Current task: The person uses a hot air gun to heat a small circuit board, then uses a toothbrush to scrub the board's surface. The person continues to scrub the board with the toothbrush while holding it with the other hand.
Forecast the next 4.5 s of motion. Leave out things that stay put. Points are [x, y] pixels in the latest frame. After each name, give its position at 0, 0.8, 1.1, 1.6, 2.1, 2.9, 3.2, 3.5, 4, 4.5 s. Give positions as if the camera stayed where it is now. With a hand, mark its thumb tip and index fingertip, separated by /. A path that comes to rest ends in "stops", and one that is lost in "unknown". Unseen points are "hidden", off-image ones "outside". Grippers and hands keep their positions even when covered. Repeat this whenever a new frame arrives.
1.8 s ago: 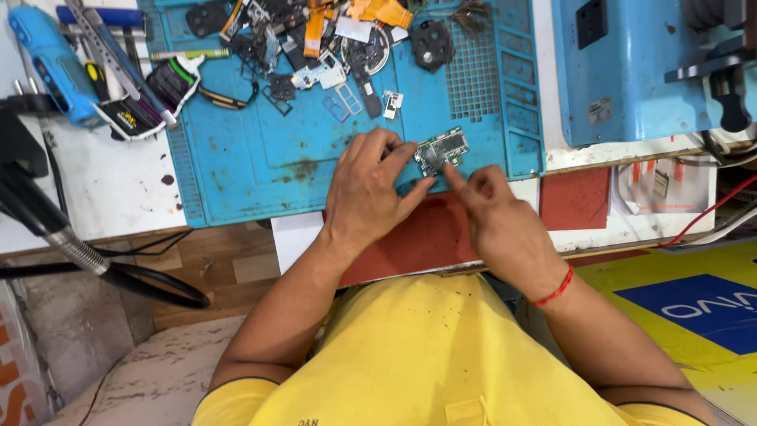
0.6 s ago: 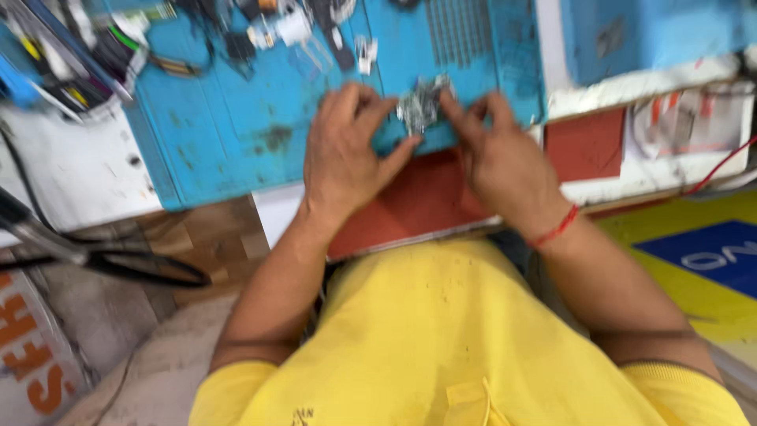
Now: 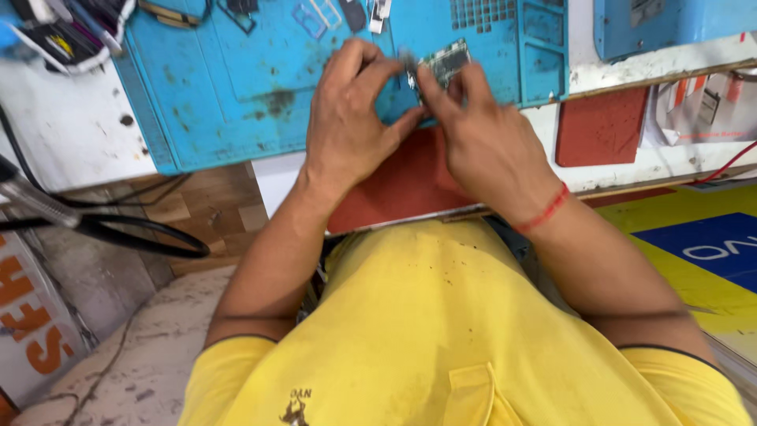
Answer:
toothbrush: [420, 76] [462, 52] [458, 84] [457, 87] [456, 80] [435, 110] [462, 80] [465, 107] [465, 95] [443, 100]
right hand: [453, 125]/[427, 74] [490, 123]/[453, 77] [484, 115]/[458, 69] [489, 127]/[465, 82] [478, 122]/[460, 72] [479, 128]/[444, 79] [473, 144]/[459, 96] [474, 147]/[469, 89] [490, 131]/[477, 78] [476, 125]/[451, 81]

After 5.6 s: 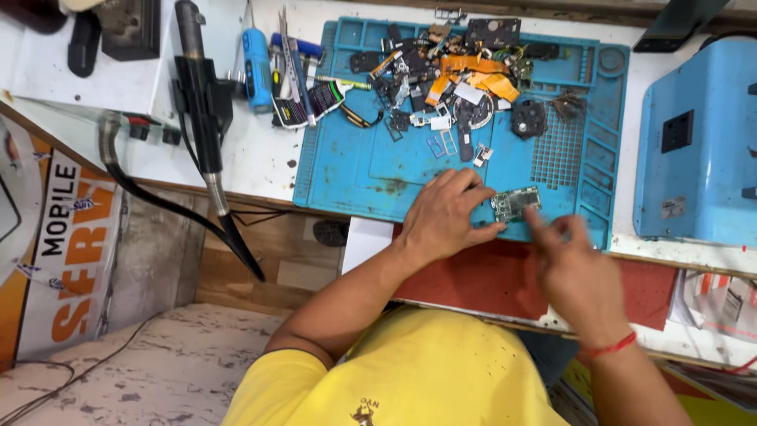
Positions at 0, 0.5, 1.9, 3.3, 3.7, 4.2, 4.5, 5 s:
toothbrush: [530, 215] [512, 226] [511, 219] [508, 218] [524, 199] [513, 210] [543, 201] [552, 185]
small green circuit board: [516, 205] [513, 208] [520, 199] [519, 197] [518, 192] stops
right hand: [543, 249]/[530, 210] [534, 248]/[521, 210] [547, 244]/[525, 207] [540, 241]/[522, 202] [548, 232]/[528, 191] [544, 234]/[525, 198] [544, 243]/[532, 207] [551, 240]/[542, 195]

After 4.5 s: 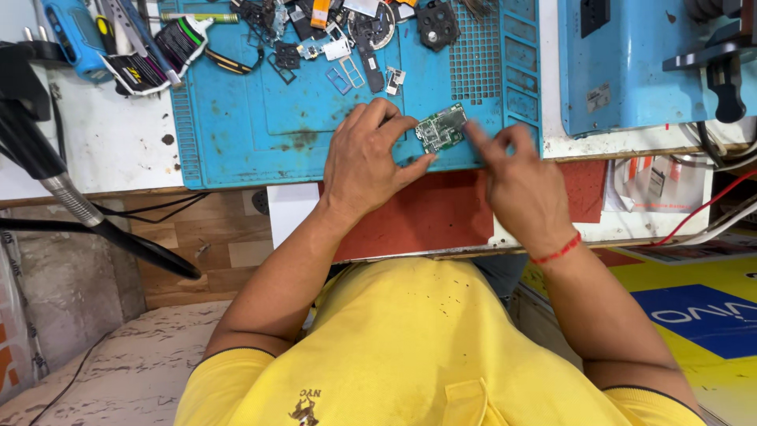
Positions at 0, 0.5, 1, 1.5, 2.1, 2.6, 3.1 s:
toothbrush: [471, 130] [477, 111] [473, 112] [464, 121] [447, 149] [471, 112] [449, 125]
left hand: [431, 159]/[413, 123] [430, 156]/[415, 125] [430, 156]/[415, 121] [430, 155]/[418, 120] [431, 157]/[419, 121] [432, 150]/[419, 113] [455, 165]/[447, 114]
right hand: [478, 175]/[460, 139] [484, 171]/[469, 124] [482, 164]/[464, 116] [480, 163]/[460, 119] [474, 169]/[448, 127] [487, 162]/[464, 119] [474, 160]/[454, 128]

